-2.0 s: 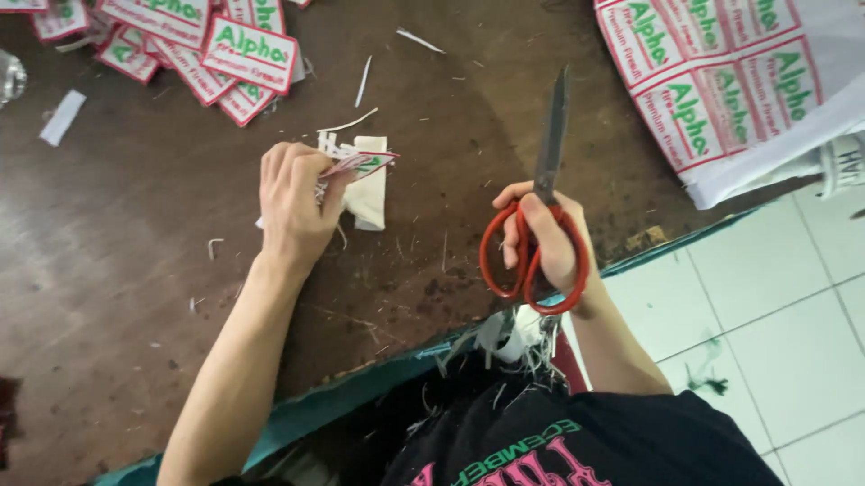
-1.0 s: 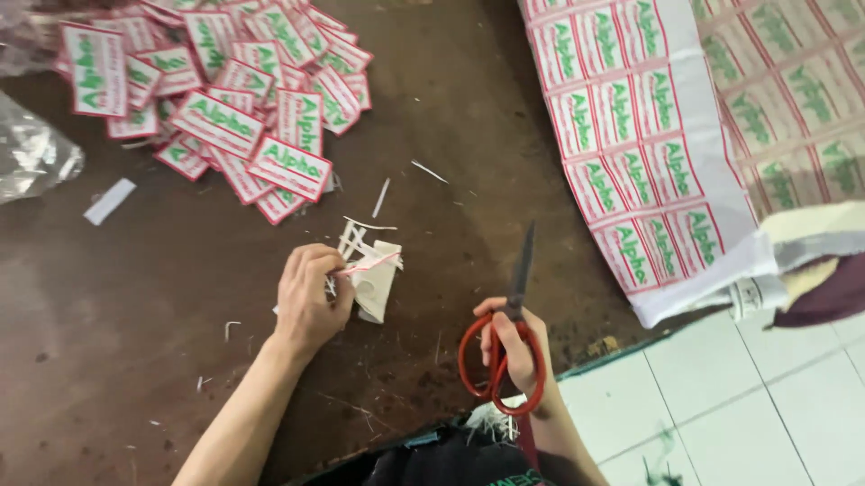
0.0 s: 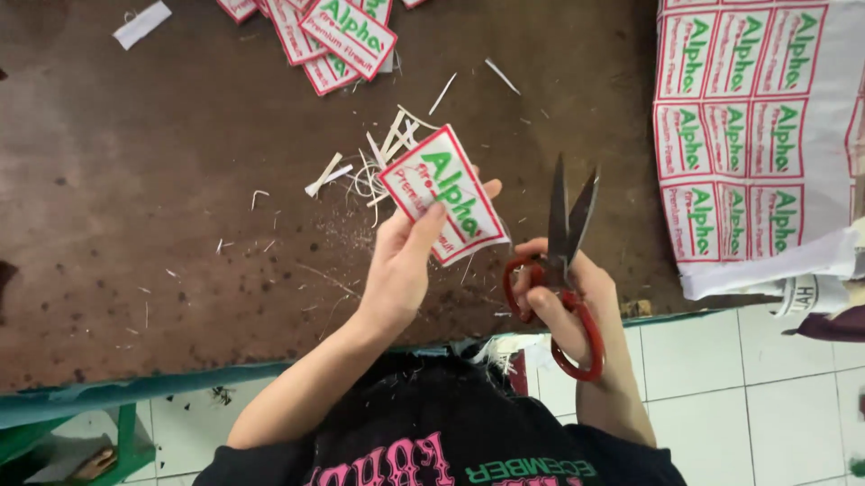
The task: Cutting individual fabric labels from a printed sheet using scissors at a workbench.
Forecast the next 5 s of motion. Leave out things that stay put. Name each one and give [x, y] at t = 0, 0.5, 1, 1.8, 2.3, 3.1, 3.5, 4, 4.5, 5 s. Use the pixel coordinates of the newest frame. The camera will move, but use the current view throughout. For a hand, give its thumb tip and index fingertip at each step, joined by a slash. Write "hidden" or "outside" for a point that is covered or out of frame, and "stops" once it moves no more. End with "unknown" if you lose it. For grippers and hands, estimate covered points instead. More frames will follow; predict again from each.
red-handled scissors: [560, 270] [559, 230] [561, 238] [530, 270] [515, 262] [532, 281] [536, 285] [531, 284] stops
single Alpha fabric label: [443, 194] [448, 248] [463, 293] [464, 324] [460, 282] [433, 267] [433, 268] [423, 273] [432, 282] [434, 286]
left hand: [443, 205]/[475, 176] [459, 264]/[477, 259] [335, 267]/[462, 268] [441, 334]/[481, 302] [460, 282]/[473, 294] [426, 268]/[458, 252] [426, 266]/[456, 256] [428, 261]/[434, 273] [435, 267]/[424, 284] [442, 271]/[450, 276]
right hand: [533, 290]/[518, 256] [507, 240]/[512, 210] [515, 257]/[515, 233] [487, 272]/[487, 245] [473, 282]/[478, 242] [505, 348]/[527, 258] [508, 348]/[535, 264] [507, 354]/[533, 266] [506, 352]/[525, 261] [502, 350]/[522, 262]

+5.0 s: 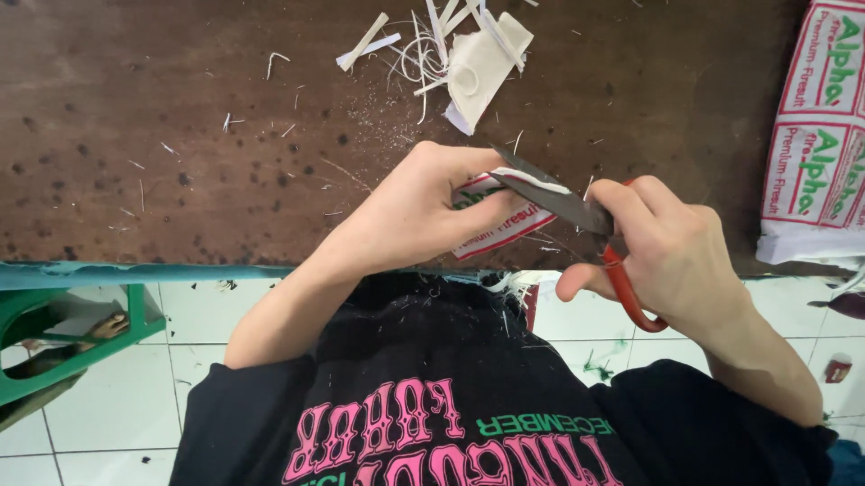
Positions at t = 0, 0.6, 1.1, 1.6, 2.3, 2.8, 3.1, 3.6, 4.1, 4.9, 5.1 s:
red-handled scissors: [596, 221] [583, 213] [579, 215] [575, 216] [579, 221] [576, 221] [578, 222] [568, 219] [581, 215] [621, 160] [601, 166]
single Alpha fabric label: [500, 213] [492, 213] [493, 215] [493, 214] [485, 206] [491, 211] [487, 206] [495, 222] [501, 205] [516, 186] [501, 200]
left hand: [514, 195]/[521, 203] [488, 191]/[519, 194] [487, 192]/[483, 209] [493, 192]/[475, 210] [497, 181]/[483, 202] [498, 190]/[500, 198] [500, 188]/[493, 196] [499, 200]/[497, 216] [511, 182]/[505, 200] [479, 168]/[509, 129] [547, 269]/[564, 133]
right hand: [552, 294]/[595, 196] [539, 291]/[582, 164] [533, 294]/[576, 185] [529, 297]/[574, 185] [537, 313]/[573, 188] [533, 308]/[573, 194] [532, 313]/[573, 189] [521, 300]/[565, 192] [547, 280]/[566, 193] [571, 181]/[563, 187] [549, 185]/[545, 189]

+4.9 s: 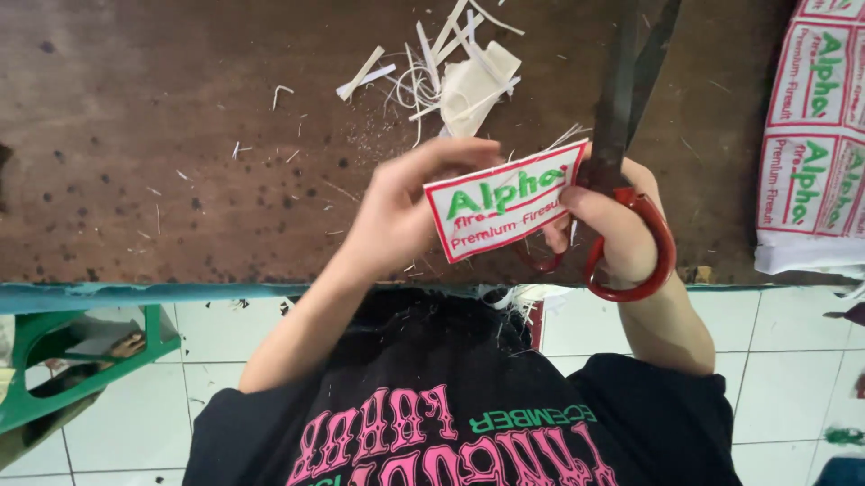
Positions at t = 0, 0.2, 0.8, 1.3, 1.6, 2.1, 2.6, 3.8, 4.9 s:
red-handled scissors: [604, 175] [586, 182] [555, 197] [587, 215] [590, 216] [589, 215] [583, 217] [566, 221] [565, 222]
single Alpha fabric label: [506, 203] [491, 216] [405, 173] [413, 164] [429, 174] [434, 177] [427, 181] [439, 192] [461, 198]
left hand: [469, 186]/[496, 149] [532, 281]/[545, 152] [445, 174]/[450, 123] [473, 177]/[493, 168] [497, 195]/[501, 191] [491, 204]/[500, 215] [484, 208]/[485, 234] [506, 215]/[496, 227] [497, 201]/[490, 202]
right hand: [558, 196]/[551, 202] [537, 201]/[534, 205] [539, 207]/[521, 181] [535, 286]/[606, 151] [534, 291]/[600, 153] [530, 292]/[599, 166] [531, 294]/[594, 171] [521, 300]/[572, 194] [523, 302]/[565, 194]

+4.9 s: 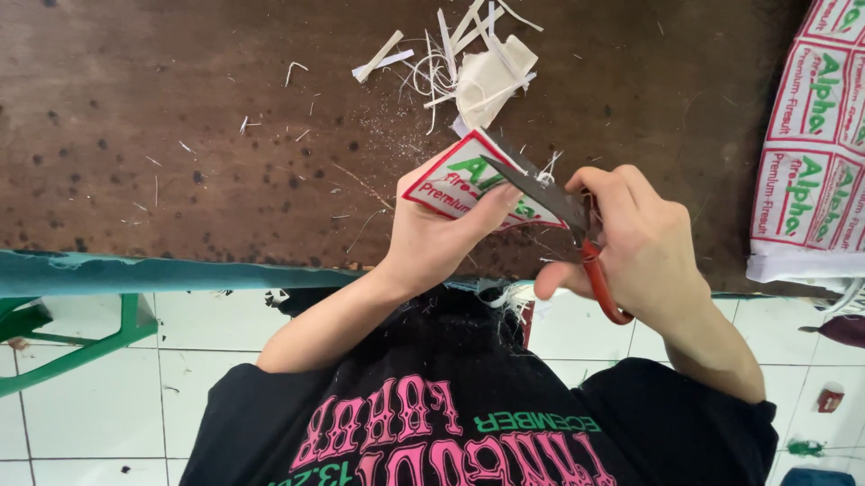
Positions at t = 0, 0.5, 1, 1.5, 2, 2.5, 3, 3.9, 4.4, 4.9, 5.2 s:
red-handled scissors: [576, 216] [571, 212] [565, 215] [565, 211] [559, 217] [552, 214] [550, 207] [538, 177] [539, 183] [574, 230] [573, 235]
single Alpha fabric label: [477, 184] [471, 182] [484, 191] [475, 184] [476, 187] [477, 192] [476, 181] [481, 173] [482, 171] [482, 216] [496, 231]
left hand: [513, 189]/[506, 190] [501, 187]/[497, 189] [516, 196]/[510, 200] [505, 184]/[504, 175] [500, 182]/[495, 174] [503, 185]/[504, 168] [483, 167]/[480, 168] [482, 150]/[478, 147] [489, 155]/[483, 153] [493, 173]/[485, 173] [476, 148]/[473, 175]
right hand: [530, 293]/[576, 188] [525, 292]/[570, 194] [522, 292]/[567, 190] [518, 295]/[563, 172] [517, 283]/[560, 197] [513, 275]/[551, 194] [514, 283]/[549, 179] [498, 265]/[532, 157] [516, 254]/[521, 175] [539, 259]/[518, 200] [527, 255]/[527, 215]

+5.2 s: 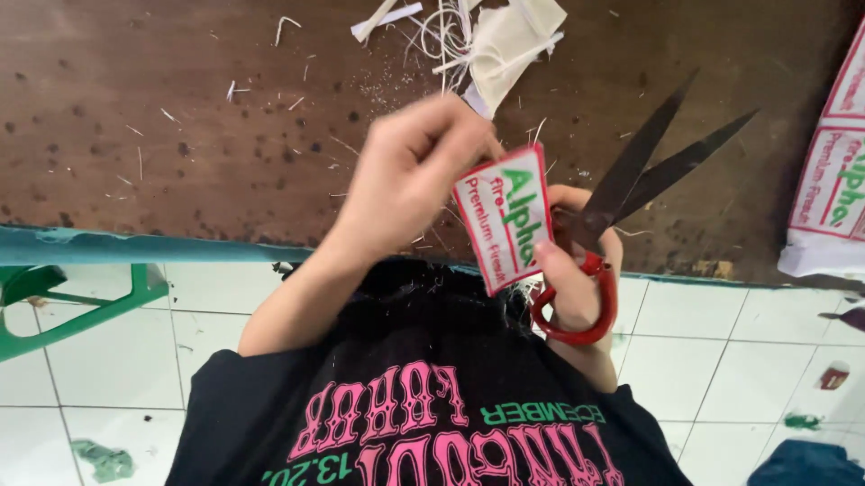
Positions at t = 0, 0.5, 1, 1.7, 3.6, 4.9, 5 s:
red-handled scissors: [591, 225] [631, 207] [608, 227] [637, 222] [608, 216] outside outside
single Alpha fabric label: [506, 220] [528, 237] [527, 275] [529, 169] outside outside outside
left hand: [486, 128]/[481, 159] [495, 224]/[491, 217] [523, 272]/[523, 262] [542, 149]/[561, 140] outside [390, 207]/[386, 184] [396, 204]/[358, 136]
right hand: [539, 245]/[541, 201] [575, 224]/[573, 185] [559, 221]/[559, 174] [568, 280]/[643, 160] [567, 214]/[626, 196] unknown

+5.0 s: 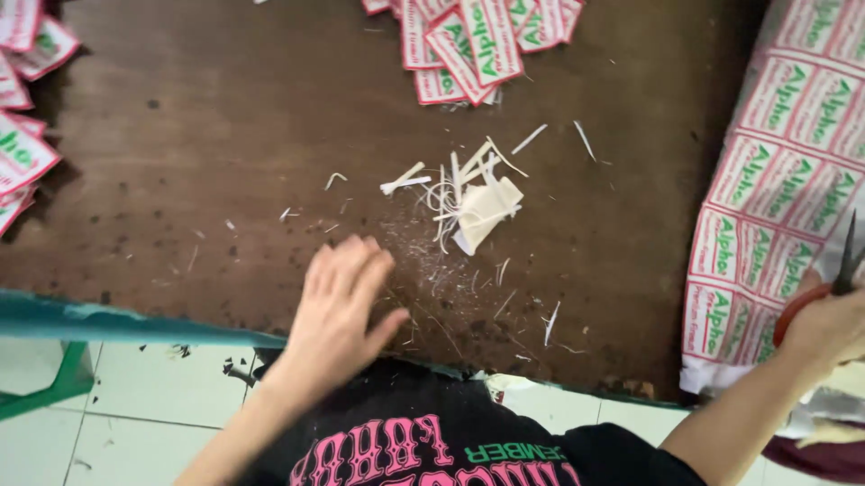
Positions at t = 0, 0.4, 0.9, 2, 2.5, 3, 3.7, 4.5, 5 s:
red-handled scissors: [838, 288] [821, 283] hidden hidden hidden [813, 281] [814, 288] [840, 317] outside
single Alpha fabric label: [489, 38] [489, 38] hidden hidden hidden hidden [517, 24] [560, 24] [560, 24]
printed sheet of Alpha labels: [784, 189] [784, 189] [784, 189] [784, 189] [784, 189] [784, 189] [784, 189] [827, 256] outside
pile of cut Alpha labels: [466, 34] [466, 34] [466, 34] [466, 34] [466, 34] [466, 34] outside [510, 19] [510, 19]
left hand: [402, 306]/[383, 254] [434, 200]/[418, 121] outside/[625, 450] [422, 258]/[447, 196] outside outside [498, 68]/outside [381, 147]/[390, 120] [613, 179]/[600, 168]

